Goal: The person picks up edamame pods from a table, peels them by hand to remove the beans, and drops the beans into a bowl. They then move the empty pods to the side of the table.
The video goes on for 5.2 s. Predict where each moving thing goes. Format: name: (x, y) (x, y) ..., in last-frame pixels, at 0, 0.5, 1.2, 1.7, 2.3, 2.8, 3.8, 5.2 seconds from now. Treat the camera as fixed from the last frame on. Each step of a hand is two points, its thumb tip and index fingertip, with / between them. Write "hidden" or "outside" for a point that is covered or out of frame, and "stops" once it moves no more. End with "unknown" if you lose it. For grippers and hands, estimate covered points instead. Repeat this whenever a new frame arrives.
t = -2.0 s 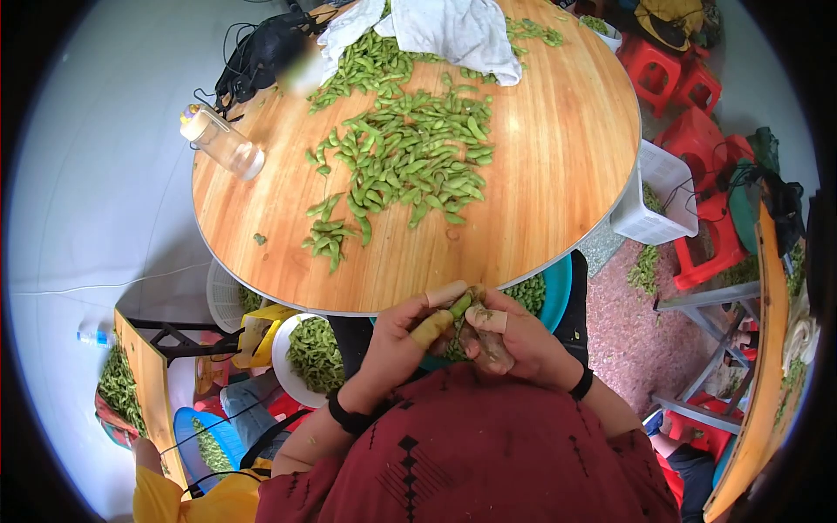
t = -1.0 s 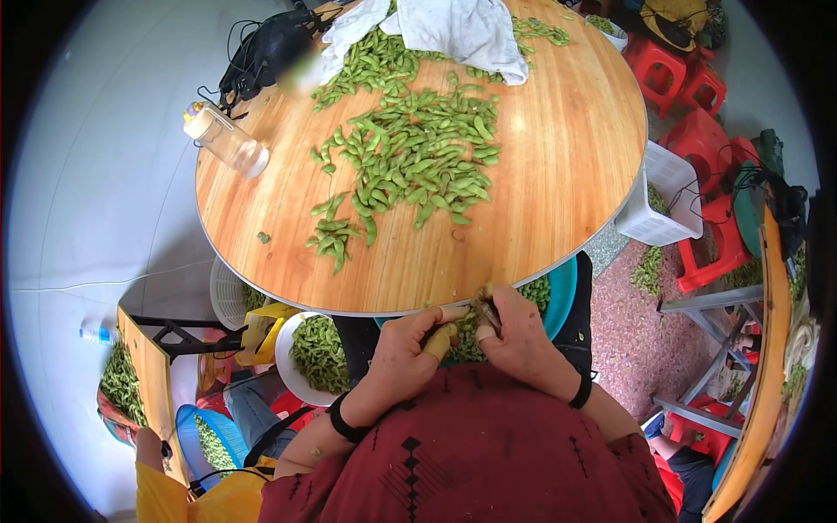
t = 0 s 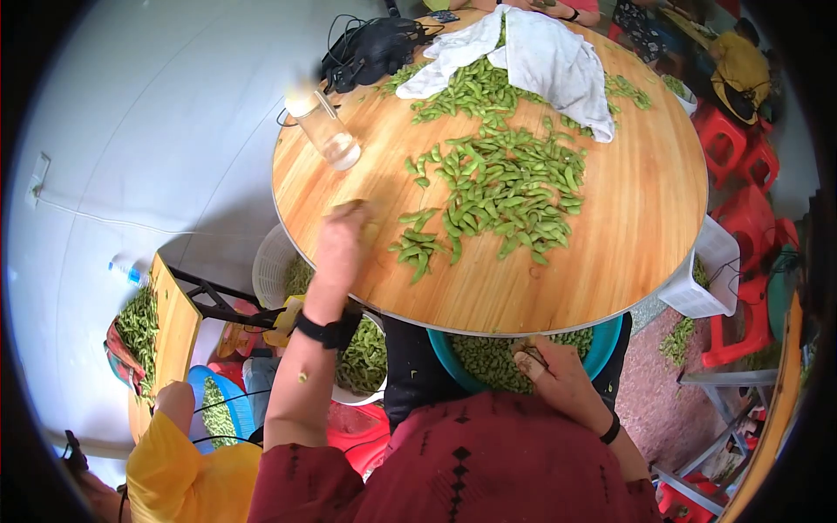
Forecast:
green edamame pod: hidden hidden (520, 327) (530, 332) (535, 340) (530, 335) (536, 349) (527, 348)
left hand: (373, 226)/(374, 207) (446, 264)/(455, 242) (506, 334)/(519, 313) (510, 340)/(533, 316) (526, 342)/(538, 320) (516, 339)/(527, 326) (522, 355)/(526, 340) (512, 367)/(514, 356)
right hand: (523, 361)/(525, 355) (524, 359)/(513, 344) (545, 343)/(529, 335) (541, 346)/(530, 340) (547, 346)/(532, 339) (542, 346)/(544, 335) (535, 360)/(534, 354) (533, 360)/(531, 338)

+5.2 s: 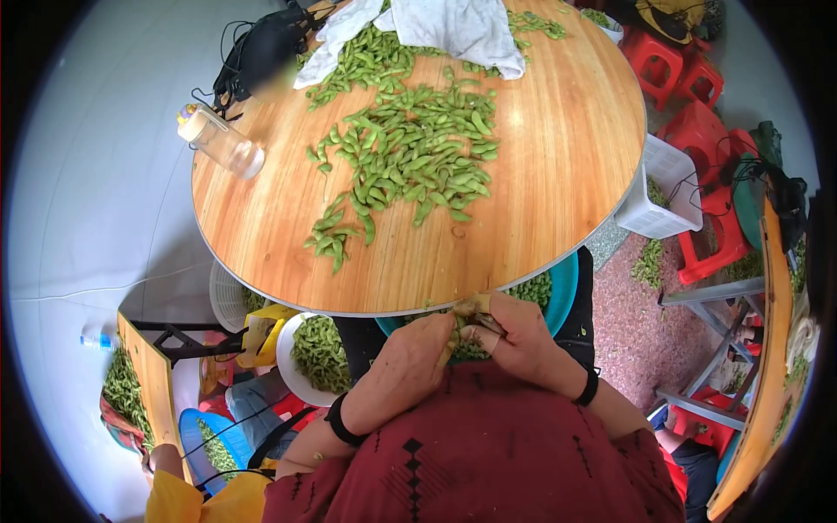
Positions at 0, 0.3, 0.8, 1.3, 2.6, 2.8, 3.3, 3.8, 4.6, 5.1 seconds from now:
green edamame pod: (462, 318) (458, 321) (458, 317) (348, 369) hidden hidden hidden hidden hidden hidden
green edamame pod: hidden hidden hidden hidden (417, 282) (446, 295) (457, 297) (462, 304) (466, 306) hidden
left hand: (451, 341)/(451, 330) (446, 341)/(451, 323) (451, 328)/(450, 322) (343, 363)/(338, 358) (416, 296)/(426, 281) (430, 302)/(445, 278) (443, 309)/(455, 271) (451, 316)/(459, 285) (457, 310)/(463, 290) (450, 313)/(447, 279)
right hand: (471, 330)/(461, 307) (474, 313)/(465, 314) (469, 322)/(470, 305) (465, 348)/(461, 331) (447, 319)/(437, 301) (459, 317)/(447, 299) (464, 314)/(450, 298) (466, 317)/(453, 305) (479, 315)/(465, 313) (487, 305)/(485, 290)

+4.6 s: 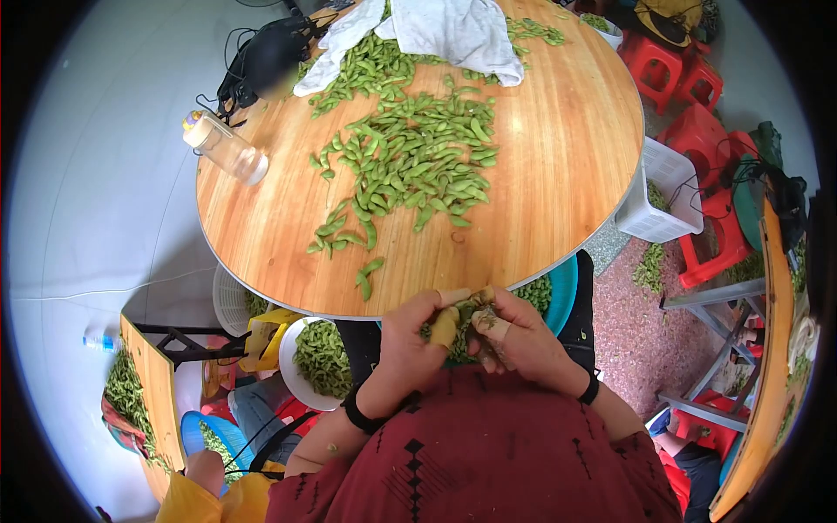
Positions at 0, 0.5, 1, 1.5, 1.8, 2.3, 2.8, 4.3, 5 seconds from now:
green edamame pod: (364, 286) (364, 286) (364, 286) (364, 286) (364, 286) (364, 286) (360, 286) (462, 332) (469, 325)
left hand: (456, 313)/(461, 293) (449, 316)/(446, 282) (462, 336)/(453, 293) (461, 323)/(460, 284) (458, 329)/(460, 307) (451, 328)/(455, 313) (360, 304)/(350, 280) (448, 342)/(454, 330) (452, 338)/(457, 326)
right hand: (477, 318)/(464, 316) (485, 308)/(483, 293) (475, 323)/(471, 318) (479, 319)/(482, 306) (475, 328)/(478, 319) (465, 329)/(469, 316) (459, 347)/(458, 335) (476, 335)/(463, 338) (472, 333)/(469, 320)

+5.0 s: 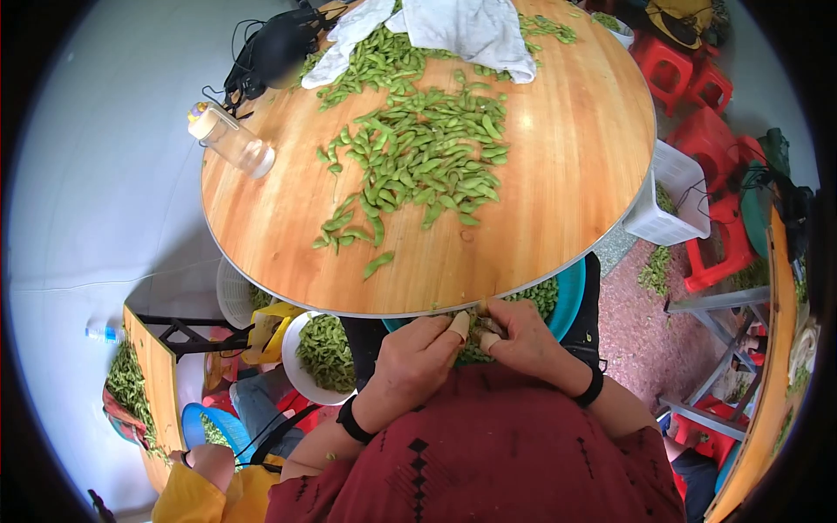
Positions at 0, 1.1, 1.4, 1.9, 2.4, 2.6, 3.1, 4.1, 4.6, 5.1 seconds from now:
green edamame pod: (379, 261) (450, 320) (457, 320) (461, 326) (471, 336) (468, 322) (457, 323) hidden hidden hidden
left hand: (459, 338)/(464, 327) (438, 327)/(444, 312) (445, 325)/(451, 309) (449, 332)/(454, 314) (462, 347)/(470, 328) (456, 328)/(453, 302) (469, 336)/(471, 311) (455, 332)/(465, 314) (467, 345)/(482, 335) (469, 335)/(472, 324)
right hand: (479, 334)/(476, 321) (469, 335)/(460, 315) (468, 337)/(473, 322) (474, 339)/(477, 323) (482, 347)/(474, 357) (483, 334)/(480, 330) (485, 344)/(488, 333) (491, 327)/(493, 318) (488, 324)/(485, 327) (486, 328)/(488, 326)

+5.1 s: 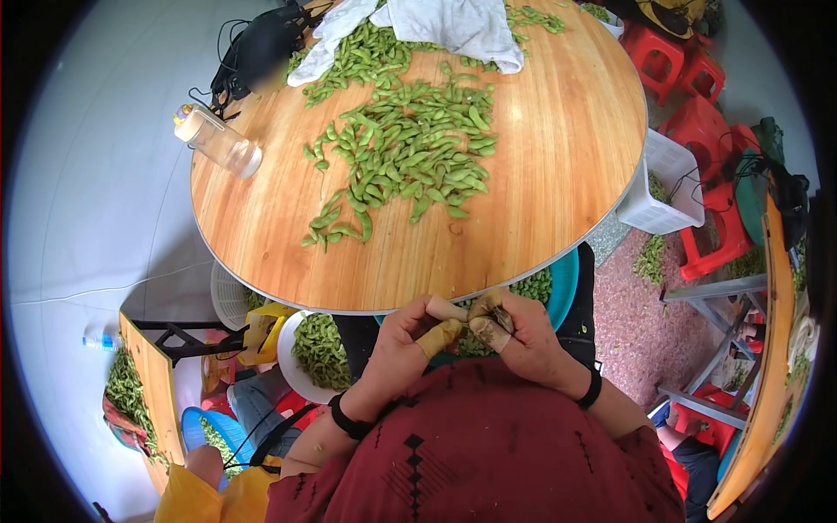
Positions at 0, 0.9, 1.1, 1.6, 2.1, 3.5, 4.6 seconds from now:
green edamame pod: hidden hidden hidden (477, 340) (455, 385) (448, 346) (471, 355)
left hand: (460, 330)/(463, 319) (466, 335)/(465, 316) (474, 338)/(474, 319) (458, 350)/(452, 328) (455, 388)/(453, 377) (441, 360)/(450, 344) (458, 363)/(465, 354)
right hand: (477, 322)/(479, 321) (480, 333)/(480, 326) (483, 327)/(489, 319) (464, 366)/(471, 343) (466, 386)/(470, 377) (465, 367)/(456, 341) (470, 362)/(469, 360)

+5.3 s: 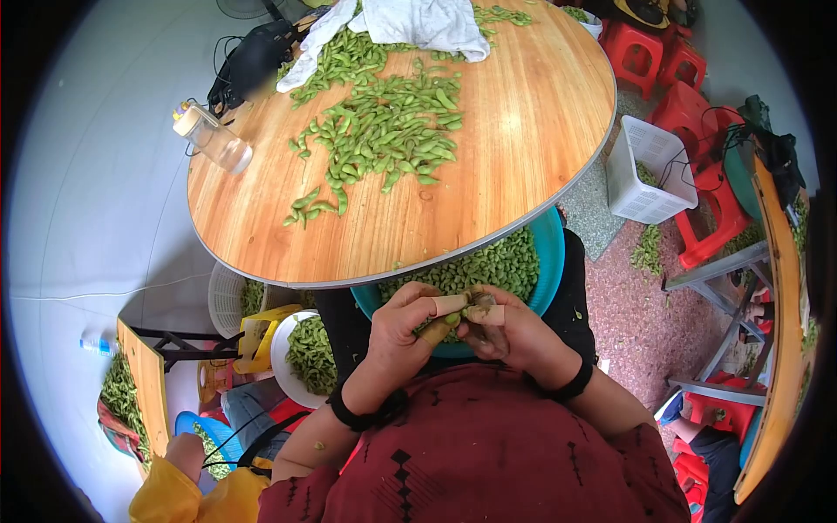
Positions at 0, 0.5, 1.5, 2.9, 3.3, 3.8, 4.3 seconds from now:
left hand: (451, 317)/(461, 299) (451, 318)/(461, 300) (440, 313)/(444, 305) (431, 330)/(434, 314) (429, 320)/(431, 299) (434, 337)/(434, 315) (334, 330)/(328, 320)
right hand: (472, 309)/(463, 307) (474, 308)/(461, 309) (469, 325)/(465, 308) (458, 321)/(462, 312) (451, 314)/(447, 310) (450, 319)/(439, 315) (445, 327)/(440, 322)

